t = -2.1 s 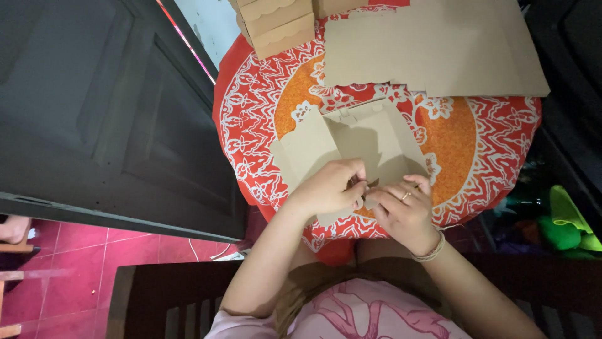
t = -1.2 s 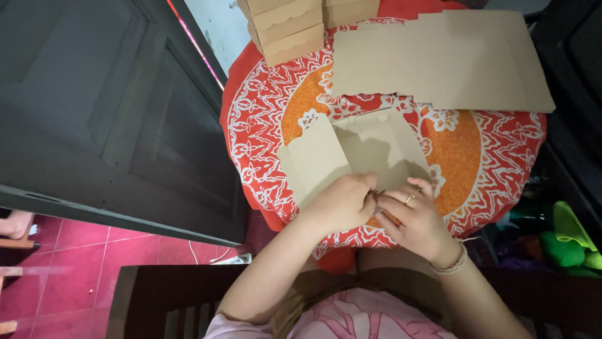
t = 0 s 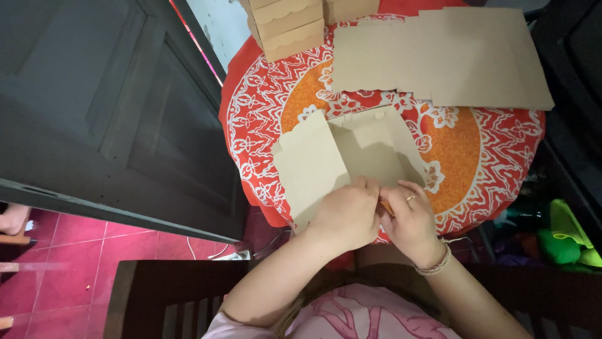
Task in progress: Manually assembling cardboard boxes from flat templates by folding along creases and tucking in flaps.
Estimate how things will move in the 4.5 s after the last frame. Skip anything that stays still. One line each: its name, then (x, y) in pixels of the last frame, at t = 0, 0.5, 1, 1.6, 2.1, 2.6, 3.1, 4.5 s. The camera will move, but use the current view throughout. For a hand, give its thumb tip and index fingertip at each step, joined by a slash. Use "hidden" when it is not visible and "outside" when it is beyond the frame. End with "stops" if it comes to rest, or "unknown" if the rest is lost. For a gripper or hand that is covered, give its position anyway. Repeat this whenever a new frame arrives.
brown cardboard box with hinged lid: (348, 162) (345, 162) (347, 163) (346, 161) (347, 161) (348, 160) (348, 159) (377, 142)
left hand: (372, 217)/(368, 198) (360, 214)/(363, 193) (354, 203)/(363, 197) (350, 204)/(357, 205) (350, 209)/(355, 203) (359, 204)/(358, 205) (356, 205)/(355, 204) (324, 199)/(305, 179)
right hand: (381, 201)/(379, 196) (378, 205)/(376, 192) (376, 208)/(377, 200) (370, 205)/(370, 200) (370, 206)/(372, 198) (369, 204)/(372, 199) (378, 208)/(386, 176) (382, 183)/(381, 182)

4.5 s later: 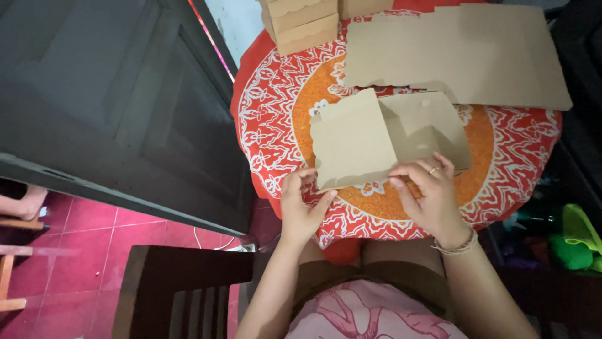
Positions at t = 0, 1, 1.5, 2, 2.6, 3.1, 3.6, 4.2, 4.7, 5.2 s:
left hand: (333, 193)/(314, 172) (347, 196)/(349, 192) (348, 193)/(351, 193) (347, 190)/(347, 186) (350, 193)/(348, 189) (347, 196)/(350, 190) (347, 194)/(347, 190) (347, 200)/(350, 191) stops
right hand: (392, 179)/(391, 177) (355, 205)/(354, 208) (354, 201)/(349, 204) (356, 194)/(348, 199) (352, 190)/(352, 201) (353, 190)/(351, 199) stops

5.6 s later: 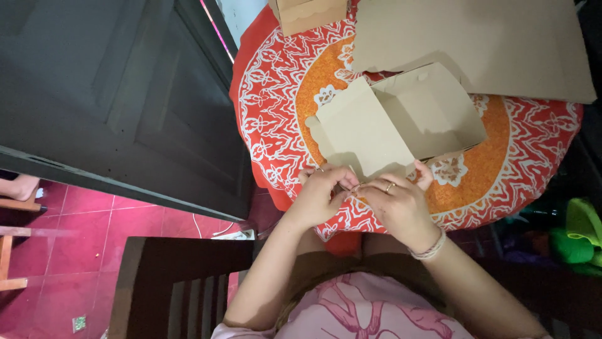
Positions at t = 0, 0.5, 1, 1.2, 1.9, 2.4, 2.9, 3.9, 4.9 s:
brown cardboard box with hinged lid: (392, 122) (390, 122) (387, 124) (386, 125) (386, 125) (386, 125) (386, 124) (385, 122) (351, 142)
left hand: (351, 197)/(355, 187) (355, 204)/(355, 188) (361, 208)/(359, 189) (362, 208)/(360, 189) (359, 204)/(356, 194) (360, 200)/(359, 194) (361, 196)/(358, 198) (359, 189)/(351, 198) (338, 209)/(339, 179)
right hand: (366, 185)/(364, 195) (365, 189)/(364, 196) (365, 192)/(369, 202) (366, 192)/(367, 201) (367, 189)/(365, 188) (367, 191)/(374, 197) (367, 189)/(368, 193) (397, 174)/(401, 155) (426, 92)/(425, 73)

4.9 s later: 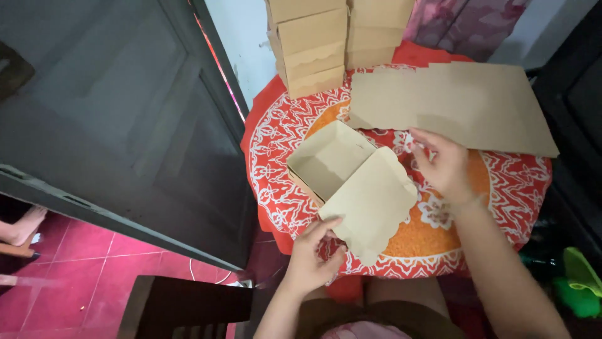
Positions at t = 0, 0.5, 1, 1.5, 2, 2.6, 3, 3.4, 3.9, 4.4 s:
brown cardboard box with hinged lid: (352, 186) (355, 176) (355, 175) (358, 173) (355, 171) stops
left hand: (342, 247)/(342, 220) (358, 226)/(356, 213) (362, 223)/(356, 224) (351, 222)/(356, 226) (354, 229)/(342, 216) (362, 232)/(349, 224) (366, 233)/(347, 219) (365, 233)/(348, 218) (365, 232)/(344, 214) (365, 231)/(346, 213)
right hand: (414, 146)/(411, 130) (380, 254)/(380, 224) (386, 250)/(381, 228) (394, 236)/(395, 236) (377, 228)/(378, 227) (374, 219)/(372, 218) (372, 224)/(368, 219) (376, 222)/(370, 219) (374, 225)/(369, 221) (373, 229)/(370, 216)

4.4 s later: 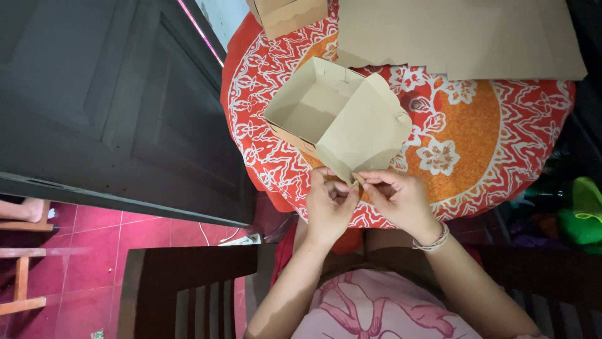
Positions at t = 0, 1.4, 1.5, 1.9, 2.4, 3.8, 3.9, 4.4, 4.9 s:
brown cardboard box with hinged lid: (339, 118) (339, 117) (340, 117) (341, 115) (341, 116) (337, 129) (340, 133) (357, 137) (347, 123)
left hand: (356, 188)/(335, 170) (356, 186)/(331, 169) (355, 185)/(331, 168) (358, 185)/(334, 166) (356, 188)/(333, 168) (350, 189)/(349, 188) (345, 192)/(339, 194) (313, 168)/(295, 168) (307, 117)/(299, 105)
right hand: (364, 186)/(360, 173) (365, 187)/(360, 177) (365, 187)/(360, 178) (366, 184)/(361, 176) (366, 181)/(361, 178) (357, 208)/(363, 188) (390, 201)/(407, 165) (402, 143)/(411, 126) (386, 107)/(385, 105)

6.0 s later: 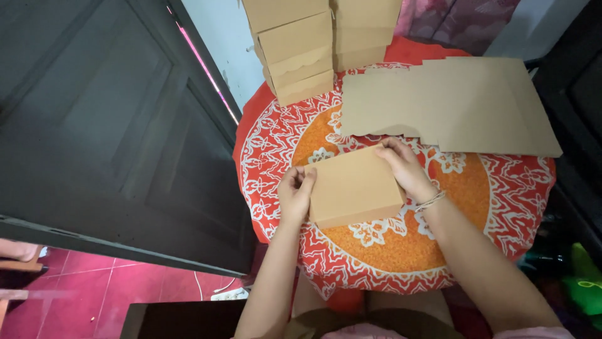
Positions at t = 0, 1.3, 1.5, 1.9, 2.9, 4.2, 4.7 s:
brown cardboard box with hinged lid: (354, 186) (350, 193) (352, 191) (353, 193) (354, 185) outside outside
left hand: (312, 171)/(310, 176) (329, 159)/(331, 163) (330, 159)/(331, 169) (328, 165)/(330, 168) (294, 166)/(307, 164) (329, 178)/(323, 163) (331, 179)/(324, 168)
right hand: (376, 149)/(375, 151) (368, 158)/(363, 154) (367, 159)/(363, 154) (370, 159)/(366, 157) (386, 186)/(391, 148) outside (357, 140)/(336, 124)

